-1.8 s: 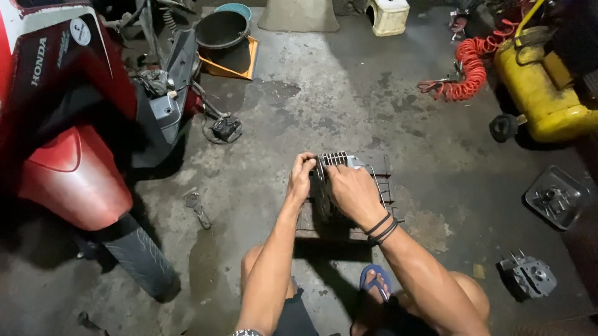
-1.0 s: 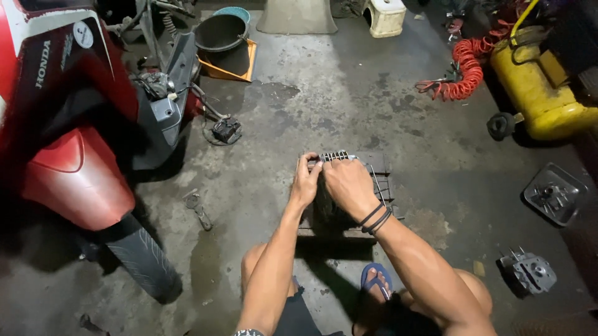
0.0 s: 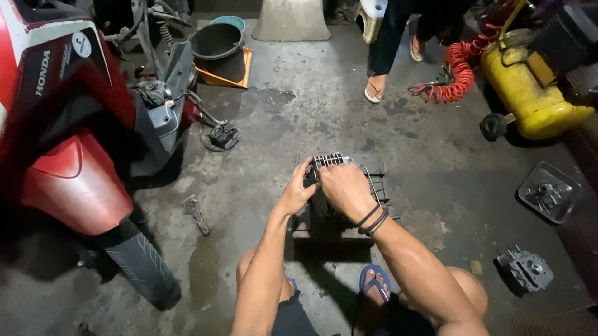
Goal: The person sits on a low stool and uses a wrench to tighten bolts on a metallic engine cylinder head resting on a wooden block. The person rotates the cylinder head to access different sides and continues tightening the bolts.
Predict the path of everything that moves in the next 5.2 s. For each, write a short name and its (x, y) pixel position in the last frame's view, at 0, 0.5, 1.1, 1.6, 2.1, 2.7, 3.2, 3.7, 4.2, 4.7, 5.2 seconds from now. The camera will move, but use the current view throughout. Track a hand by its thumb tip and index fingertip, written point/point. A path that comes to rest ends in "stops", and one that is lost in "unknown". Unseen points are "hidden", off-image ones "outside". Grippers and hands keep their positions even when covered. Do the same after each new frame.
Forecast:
small metal wrench: (318, 173) (318, 172) (364, 159) (359, 166) (340, 174) (336, 180) (335, 181) (335, 179) (335, 177) (331, 176) (341, 168)
left hand: (321, 187)/(311, 159) (320, 184)/(310, 157) (322, 178)/(310, 157) (319, 167)/(309, 156) (319, 167)/(309, 159) (323, 167)/(311, 158) stops
right hand: (327, 178)/(328, 179) (331, 175)/(331, 180) (367, 155)/(365, 155) (367, 164)/(365, 161) (343, 178)/(343, 171) (342, 183)/(345, 180) (341, 185)/(344, 182) (344, 180)/(338, 181) (345, 176)/(339, 175) (339, 183)/(336, 178) (343, 172)/(350, 170)

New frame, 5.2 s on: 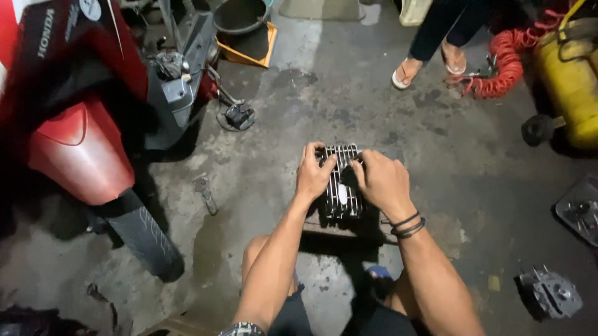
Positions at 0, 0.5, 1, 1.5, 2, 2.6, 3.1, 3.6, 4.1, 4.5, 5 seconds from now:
right hand: (355, 166)/(363, 165) (348, 172)/(356, 174) (356, 173)/(359, 172) (359, 173)/(366, 169) (358, 166)/(360, 163) (362, 166)/(354, 160) (354, 173)/(359, 168) stops

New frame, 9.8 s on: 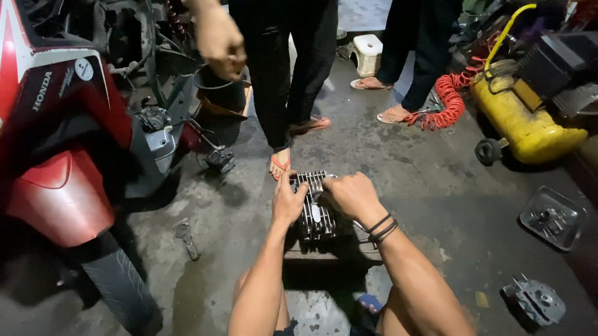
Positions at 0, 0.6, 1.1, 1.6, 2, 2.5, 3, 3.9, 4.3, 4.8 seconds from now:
small metal wrench: (322, 189) (321, 192) (353, 187) (363, 194) (355, 204) (358, 197) (339, 227) (326, 206) (320, 202) (319, 204)
left hand: (308, 185)/(297, 173) (306, 185)/(296, 172) (307, 185)/(297, 174) (302, 180)/(292, 170) (302, 183)/(292, 172) (302, 189)/(293, 175) (302, 225)/(301, 197) stops
right hand: (333, 193)/(327, 188) (326, 193)/(324, 192) (358, 190)/(356, 182) (370, 190)/(371, 186) (365, 204)/(362, 201) (367, 200)/(369, 198) (347, 237)/(351, 233) (334, 214)/(335, 207) (329, 208)/(330, 202) (327, 211)/(332, 209)

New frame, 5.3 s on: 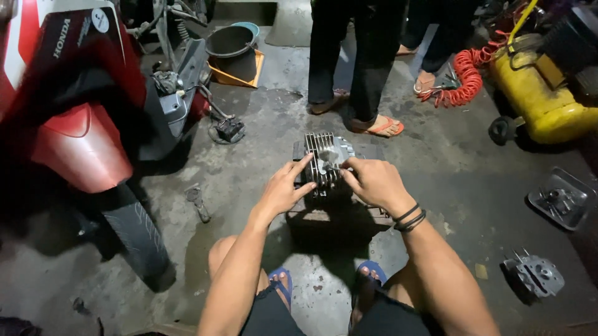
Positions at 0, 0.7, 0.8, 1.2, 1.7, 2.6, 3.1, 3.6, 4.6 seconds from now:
small metal wrench: (336, 167) (335, 174) (337, 174) (345, 163) (336, 156) (333, 161) (340, 162) (336, 167) (341, 151)
right hand: (346, 172)/(348, 169) (343, 180)/(344, 178) (348, 178)/(350, 176) (355, 164)/(354, 163) (344, 161)/(345, 157) (338, 165)/(340, 161) (343, 163)/(347, 161) (338, 174)/(342, 172) (345, 158)/(343, 148)

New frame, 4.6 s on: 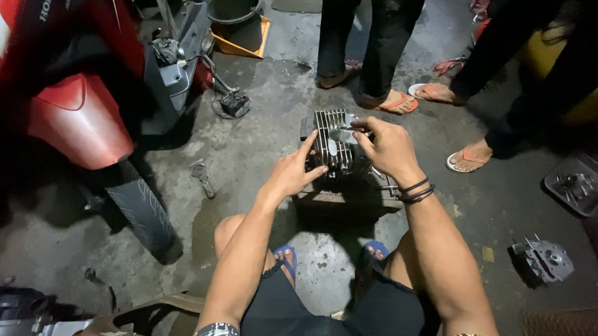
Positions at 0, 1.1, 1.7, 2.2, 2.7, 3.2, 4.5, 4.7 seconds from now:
small metal wrench: (352, 129) (382, 150) (380, 156) (378, 155) (376, 154) (374, 159) stops
right hand: (356, 136)/(354, 126) (394, 147)/(389, 142) (393, 160)/(394, 155) (388, 152)/(394, 161) (390, 162)/(391, 154) (381, 155)/(387, 163) (389, 163)/(394, 159) (387, 162)/(389, 161)

